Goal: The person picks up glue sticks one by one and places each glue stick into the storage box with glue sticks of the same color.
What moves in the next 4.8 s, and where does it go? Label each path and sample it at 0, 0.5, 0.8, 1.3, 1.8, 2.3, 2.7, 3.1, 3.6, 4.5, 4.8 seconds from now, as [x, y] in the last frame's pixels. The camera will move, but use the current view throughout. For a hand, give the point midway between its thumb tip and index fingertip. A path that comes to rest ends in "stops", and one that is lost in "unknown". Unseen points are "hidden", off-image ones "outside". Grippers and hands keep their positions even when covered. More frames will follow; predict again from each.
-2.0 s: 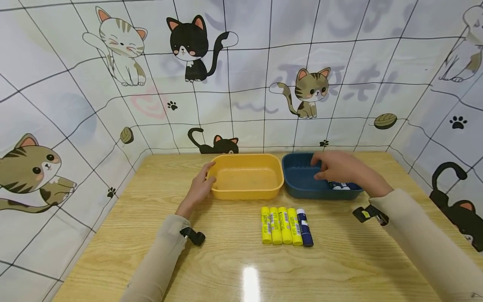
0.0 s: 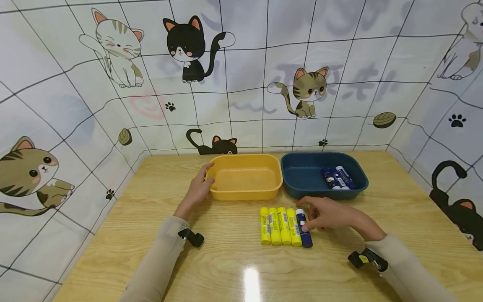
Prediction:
dark blue glue stick: [304, 228] [305, 228] [306, 227] [308, 226] [309, 223] [310, 219] [310, 218] [309, 215] [311, 209] [315, 167] [318, 165]
right hand: [303, 216] [305, 220] [307, 220] [309, 219] [310, 218] [311, 215] [309, 213] [308, 211] [309, 203] [314, 165] [315, 161]

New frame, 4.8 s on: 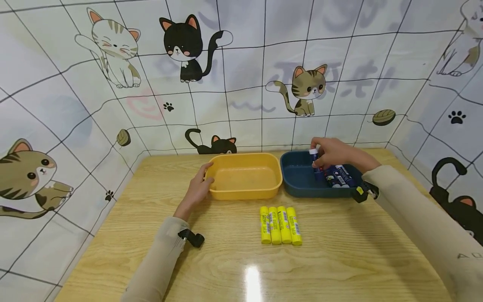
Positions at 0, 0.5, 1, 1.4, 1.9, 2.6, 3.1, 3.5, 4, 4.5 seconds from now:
dark blue glue stick: [317, 164] [316, 165] [319, 170] [319, 171] [319, 175] stops
right hand: [315, 160] [315, 160] [317, 165] [317, 166] [318, 169] [318, 169] [315, 165] [309, 165] [305, 176] [299, 208]

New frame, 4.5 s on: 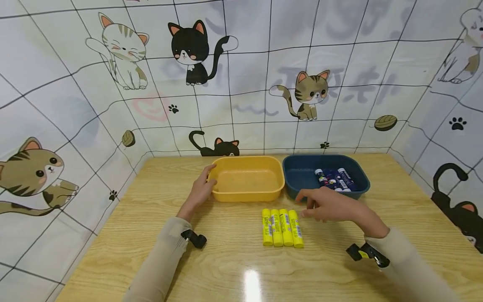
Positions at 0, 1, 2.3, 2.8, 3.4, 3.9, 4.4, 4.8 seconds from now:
yellow glue stick: [297, 228] [297, 228] [299, 226] [298, 223] [298, 219] [297, 214] [296, 207] [293, 202]
right hand: [301, 210] [295, 218] [298, 220] [296, 220] [296, 214] [295, 209] [294, 201] [292, 194]

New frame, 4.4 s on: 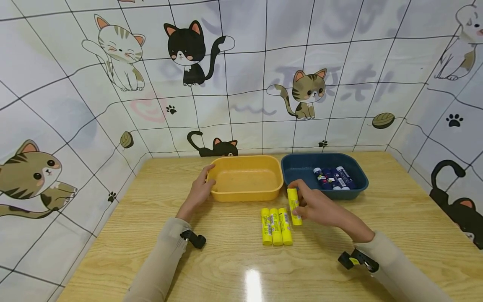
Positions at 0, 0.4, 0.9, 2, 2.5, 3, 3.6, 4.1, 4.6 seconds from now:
yellow glue stick: [294, 206] [292, 201] [285, 184] [270, 160] [268, 169] [267, 174] [268, 179] [270, 180] [271, 182]
right hand: [292, 200] [290, 193] [284, 178] [269, 153] [267, 164] [265, 167] [266, 171] stops

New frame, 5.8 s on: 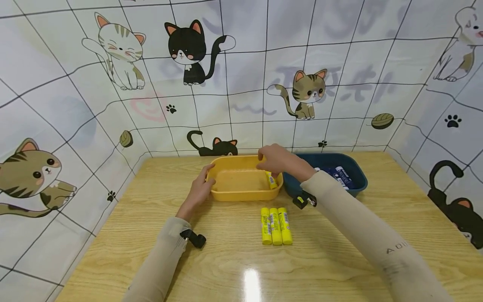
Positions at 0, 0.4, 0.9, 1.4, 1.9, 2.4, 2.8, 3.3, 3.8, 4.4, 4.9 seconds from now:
yellow glue stick: [285, 226] [285, 226] [285, 226] [285, 226] [285, 226] [286, 226] [288, 223] [289, 218] [289, 216] [288, 213] [288, 208]
right hand: [261, 165] [275, 185] [282, 205] [284, 211] [284, 217] [285, 220] [287, 216] [288, 214] [289, 212] [288, 210] [288, 204]

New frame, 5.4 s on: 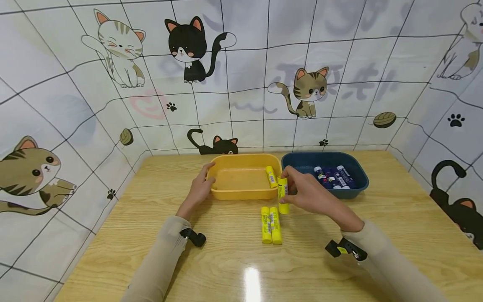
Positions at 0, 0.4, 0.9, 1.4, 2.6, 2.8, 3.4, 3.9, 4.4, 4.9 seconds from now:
yellow glue stick: [284, 195] [276, 183] [267, 167] [263, 165] [264, 174] stops
right hand: [284, 191] [276, 178] [267, 161] [263, 160] [263, 168] [264, 168] [265, 174] [263, 171] [258, 164] [265, 171]

